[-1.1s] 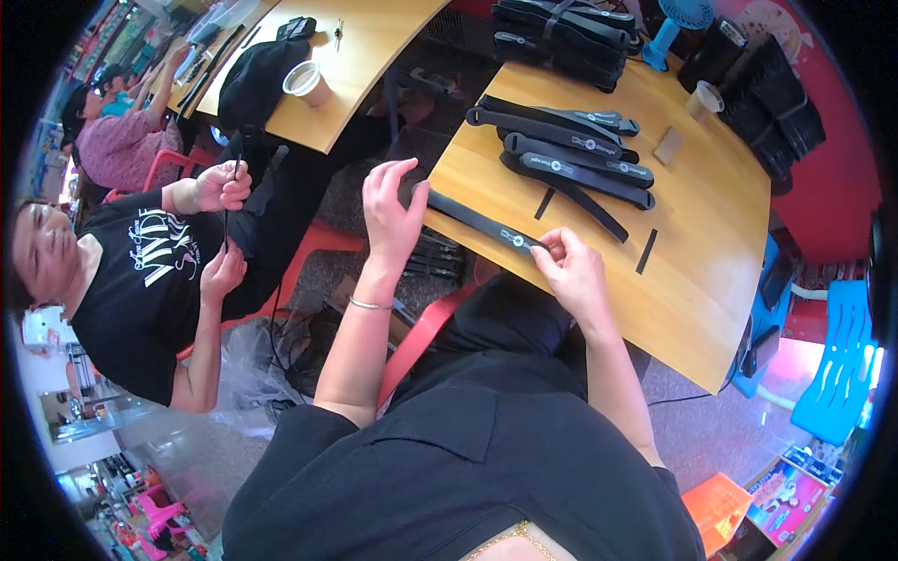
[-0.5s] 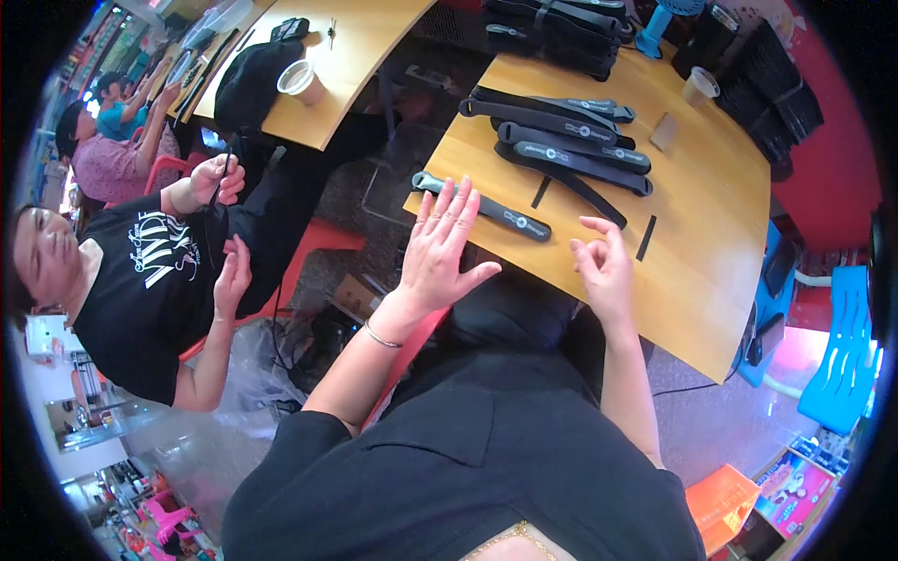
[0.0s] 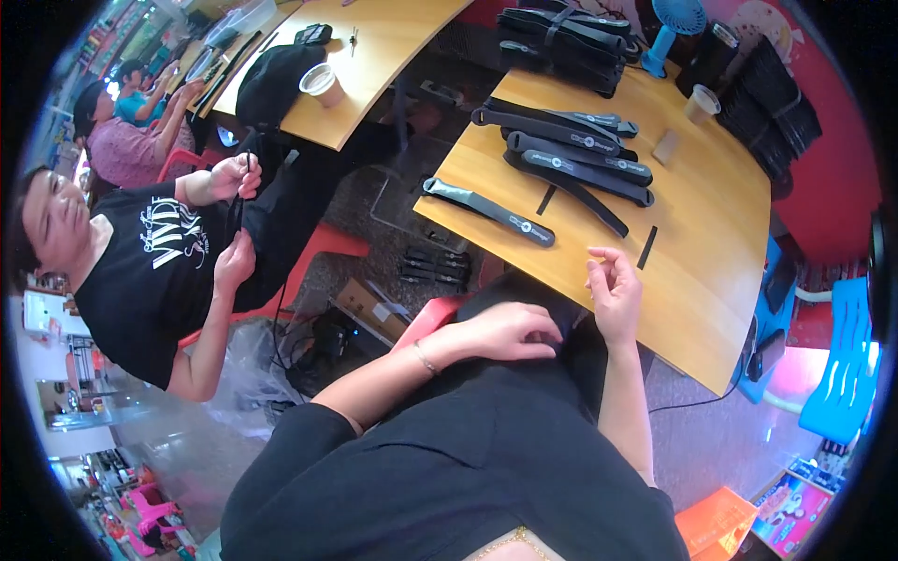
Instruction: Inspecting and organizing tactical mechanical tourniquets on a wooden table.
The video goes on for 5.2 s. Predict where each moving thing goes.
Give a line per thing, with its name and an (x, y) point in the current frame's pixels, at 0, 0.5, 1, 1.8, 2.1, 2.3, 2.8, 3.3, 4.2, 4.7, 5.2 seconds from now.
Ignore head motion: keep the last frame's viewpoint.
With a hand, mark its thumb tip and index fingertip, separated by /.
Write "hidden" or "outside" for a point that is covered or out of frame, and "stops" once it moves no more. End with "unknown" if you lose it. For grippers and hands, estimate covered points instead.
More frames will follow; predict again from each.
left hand: (553, 347)/(557, 335) (565, 324)/(567, 319) (568, 325)/(572, 319) (575, 328)/(577, 324) (576, 328)/(578, 321) (576, 329)/(579, 323) (572, 339)/(572, 324) (566, 341)/(567, 323) (546, 329)/(550, 315) (544, 323)/(550, 309) (544, 314)/(548, 303)
right hand: (596, 258)/(597, 248) (595, 261)/(593, 256) (596, 259)/(594, 256) (596, 259)/(594, 256) (600, 259)/(597, 257) (600, 260)/(597, 259) (608, 255)/(605, 250) (610, 256)/(606, 252) (654, 276)/(652, 265) (698, 354)/(695, 348) (722, 363)/(711, 355)

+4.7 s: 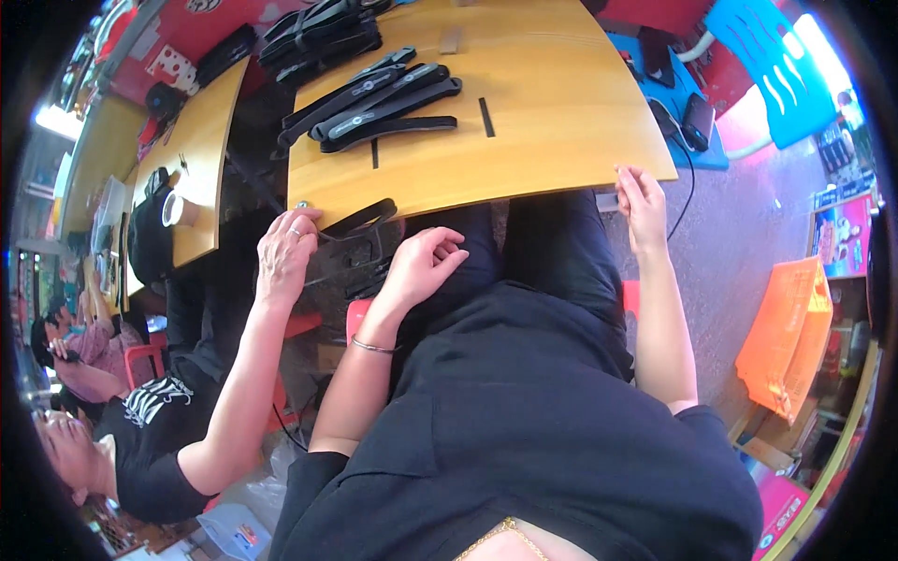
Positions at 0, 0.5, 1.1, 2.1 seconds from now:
right hand: (626, 168)/(619, 166) (654, 155)/(639, 159) stops

